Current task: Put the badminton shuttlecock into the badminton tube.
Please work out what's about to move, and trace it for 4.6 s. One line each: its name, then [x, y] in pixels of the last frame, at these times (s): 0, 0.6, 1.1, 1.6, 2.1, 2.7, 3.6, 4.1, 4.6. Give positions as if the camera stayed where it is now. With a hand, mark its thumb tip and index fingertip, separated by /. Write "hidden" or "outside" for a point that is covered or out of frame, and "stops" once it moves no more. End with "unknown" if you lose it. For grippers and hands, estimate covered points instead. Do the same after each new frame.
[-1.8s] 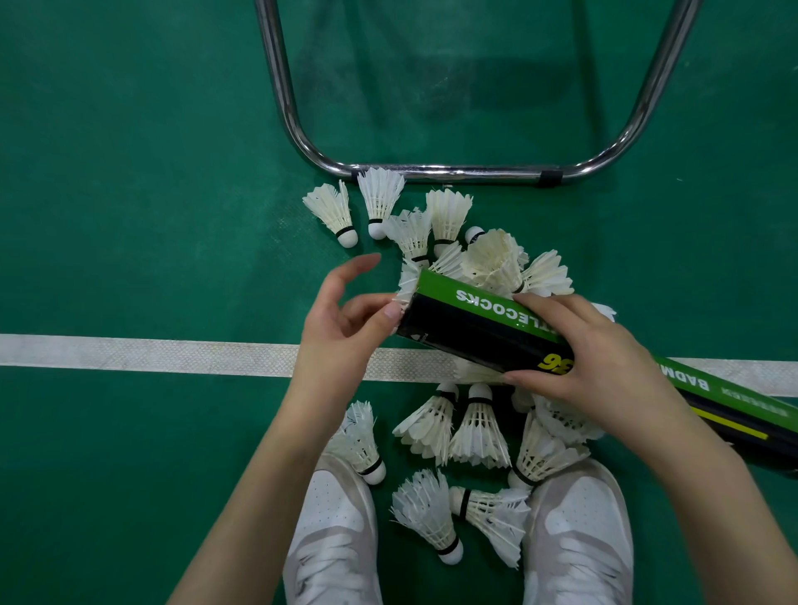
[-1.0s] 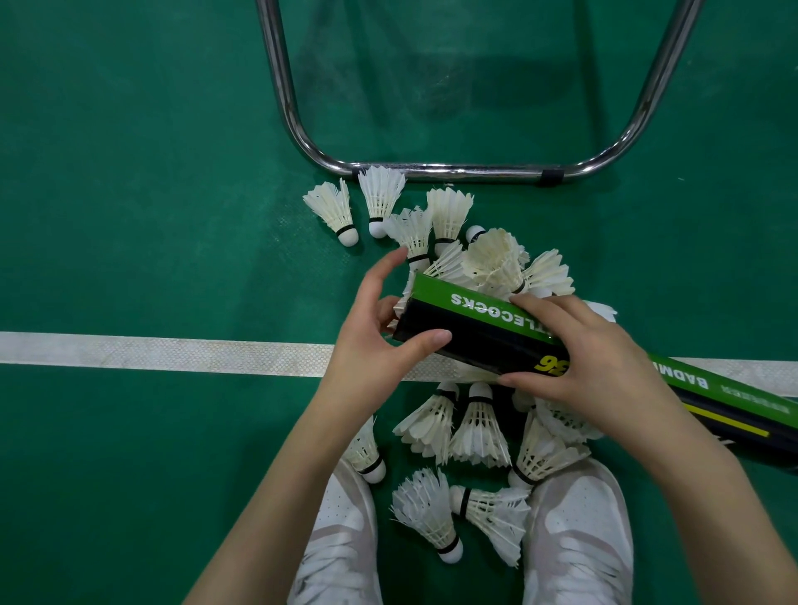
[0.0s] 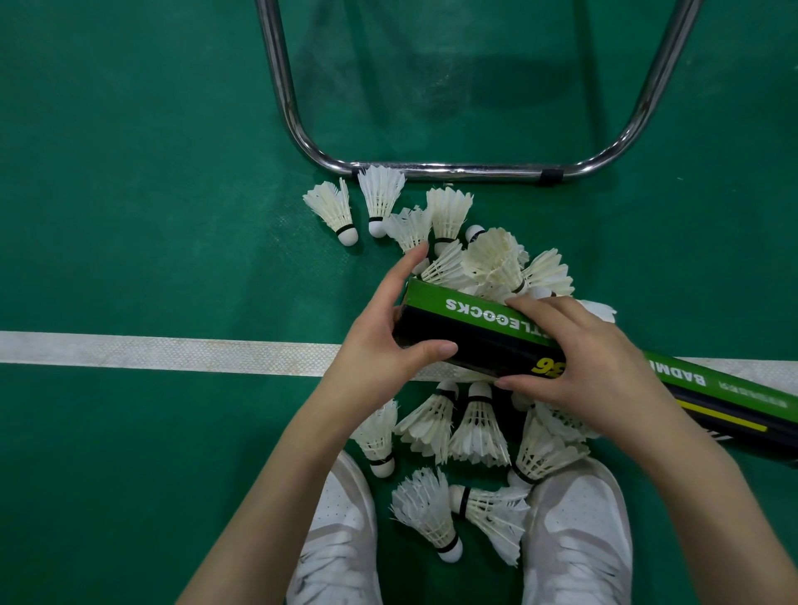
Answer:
white feather shuttlecock: [377, 437] [377, 437] [380, 436] [365, 363] [345, 297] [389, 291] [389, 313] hidden hidden
left hand: [455, 343]/[432, 242] [421, 353]/[409, 264] [397, 429]/[409, 360] [365, 347]/[367, 305] [325, 287]/[302, 248] [386, 303]/[363, 253] [439, 339]/[408, 249] [426, 340]/[416, 253] [457, 360]/[425, 243]

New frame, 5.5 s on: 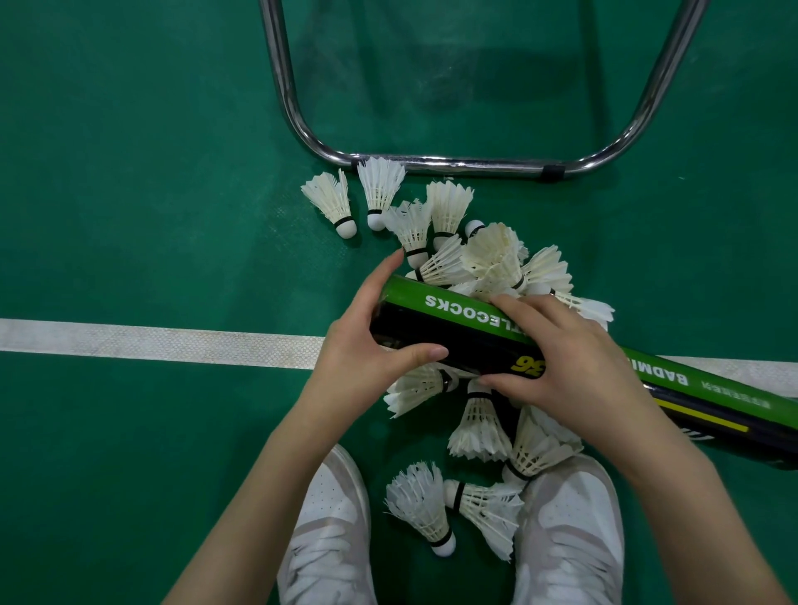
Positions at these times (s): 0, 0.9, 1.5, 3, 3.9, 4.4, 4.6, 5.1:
black and green shuttlecock tube: [531, 354] [555, 352] [551, 354] [546, 359] [538, 359] [535, 361] [536, 362] [553, 348]
white feather shuttlecock: [415, 388] [420, 379] [372, 321] [391, 313] hidden hidden hidden hidden
left hand: [447, 349]/[410, 247] [416, 377]/[394, 316] [362, 320]/[338, 279] [426, 340]/[396, 254] [443, 346]/[412, 247] [435, 345]/[418, 245] [437, 348]/[427, 250] [425, 295]/[409, 241]
right hand: [474, 377]/[484, 287] [496, 376]/[506, 289] [493, 379]/[503, 292] [487, 382]/[495, 292] [480, 384]/[485, 295] [477, 389]/[482, 299] [479, 392]/[484, 302] [497, 375]/[505, 288]

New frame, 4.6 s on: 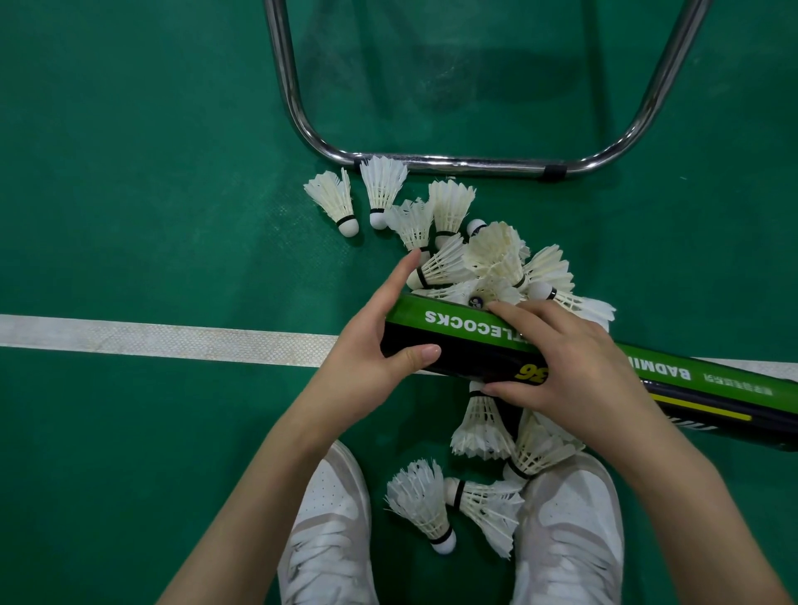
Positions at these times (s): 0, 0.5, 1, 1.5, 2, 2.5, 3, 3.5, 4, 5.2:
black and green shuttlecock tube: [535, 359] [552, 346] [574, 341] [576, 347] [574, 348] [568, 348] [564, 354] [554, 355] [551, 355] [548, 359]
white feather shuttlecock: [411, 227] [411, 227] [413, 226] [398, 234] [374, 262] [413, 279] [412, 295] hidden hidden hidden
left hand: [437, 345]/[427, 248] [425, 292]/[409, 239] [410, 233]/[405, 180] [393, 242]/[387, 212] [357, 266]/[329, 227] [415, 300]/[396, 253] [452, 332]/[425, 256] [440, 335]/[439, 265] [461, 346]/[436, 252] [448, 353]/[402, 265]
right hand: [478, 390]/[484, 300] [496, 372]/[505, 286] [516, 365]/[529, 285] [517, 369]/[529, 286] [514, 370]/[526, 287] [509, 371]/[520, 287] [508, 379]/[515, 294] [497, 380]/[503, 291] [495, 382]/[500, 296] [490, 387]/[495, 298]

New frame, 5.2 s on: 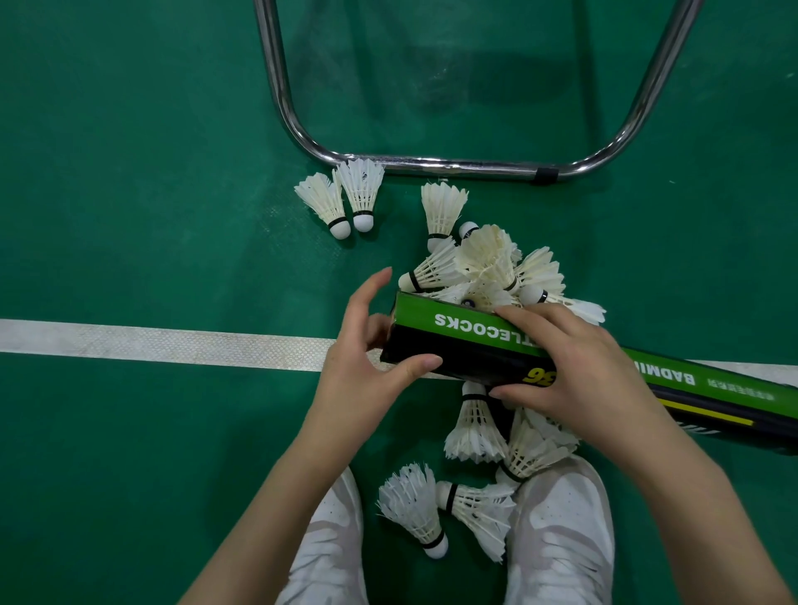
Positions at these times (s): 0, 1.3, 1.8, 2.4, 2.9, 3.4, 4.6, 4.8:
black and green shuttlecock tube: [541, 363] [566, 369] [560, 370] [554, 372] [549, 373] [547, 373] [540, 374] [540, 369]
white feather shuttlecock: [413, 508] [414, 478] [366, 328] [390, 333] [392, 336] hidden hidden hidden
left hand: [441, 358]/[395, 269] [414, 461]/[411, 378] [352, 321]/[322, 262] [384, 337]/[367, 276] [436, 365]/[396, 282] [433, 361]/[402, 275] [438, 365]/[400, 259] [440, 358]/[402, 250]
right hand: [483, 392]/[488, 302] [509, 400]/[516, 313] [504, 400]/[510, 311] [498, 402]/[502, 313] [494, 402]/[498, 313] [493, 403]/[495, 314] [484, 403]/[483, 315] [483, 400]/[484, 310]

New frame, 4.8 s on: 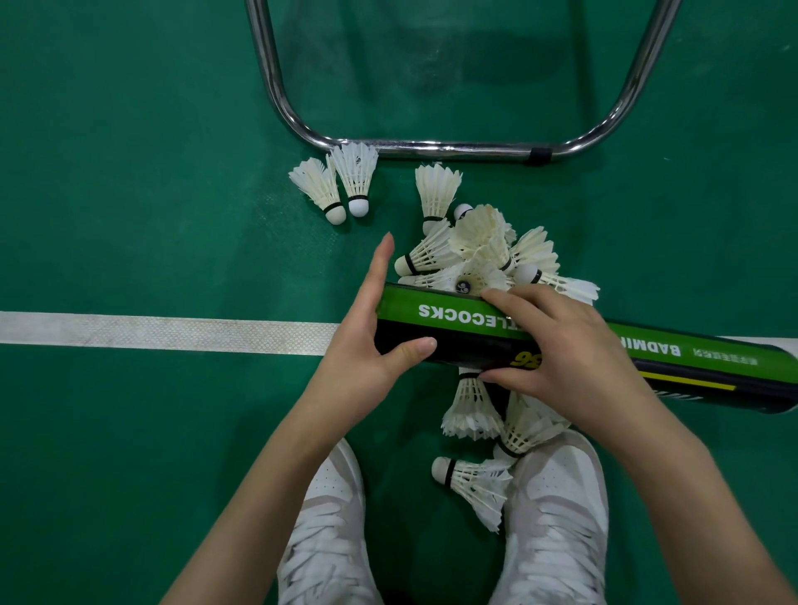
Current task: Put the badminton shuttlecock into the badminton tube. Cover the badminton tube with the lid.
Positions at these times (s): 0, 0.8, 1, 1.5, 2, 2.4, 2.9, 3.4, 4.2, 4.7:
black and green shuttlecock tube: [531, 346] [710, 33] hidden hidden hidden hidden outside outside outside outside
left hand: [433, 337]/[393, 231] outside unknown
right hand: [477, 376]/[476, 290] [514, 153]/outside unknown

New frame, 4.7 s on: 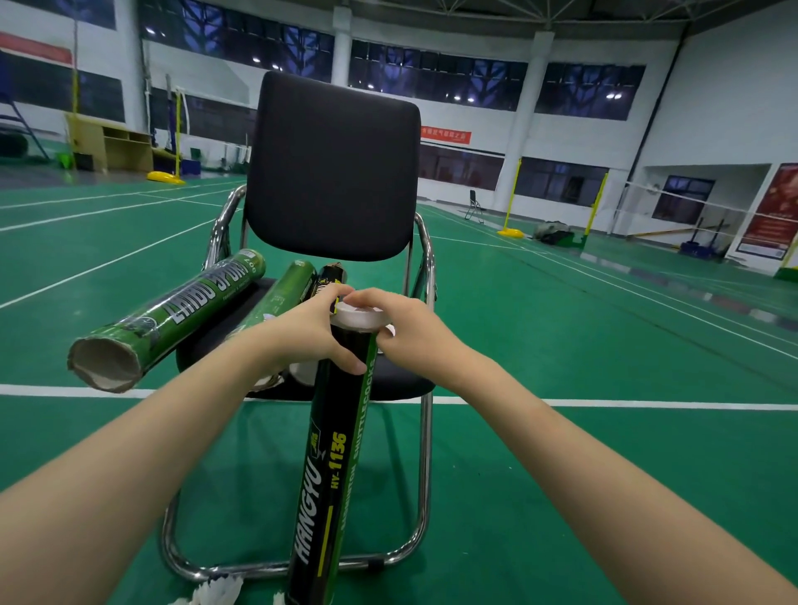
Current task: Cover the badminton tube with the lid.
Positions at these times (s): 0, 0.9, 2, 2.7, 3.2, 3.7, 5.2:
black and green shuttlecock tube: [332, 459] [343, 451] [342, 478] [297, 521] [194, 548] outside outside
white plastic tube lid: [359, 317] [359, 306] [354, 316] [310, 362] [223, 370] [194, 461] [204, 447]
left hand: [365, 371]/[363, 297] [366, 364]/[365, 302] [367, 363]/[378, 316] [321, 416]/[333, 365] [233, 437]/[257, 369] [201, 529]/[211, 438] [200, 486]/[228, 424]
right hand: [388, 329]/[348, 296] [369, 349]/[365, 288] [370, 340]/[358, 306] [309, 392]/[305, 356] [224, 371]/[228, 360] [184, 459]/[201, 435] [192, 469]/[209, 426]

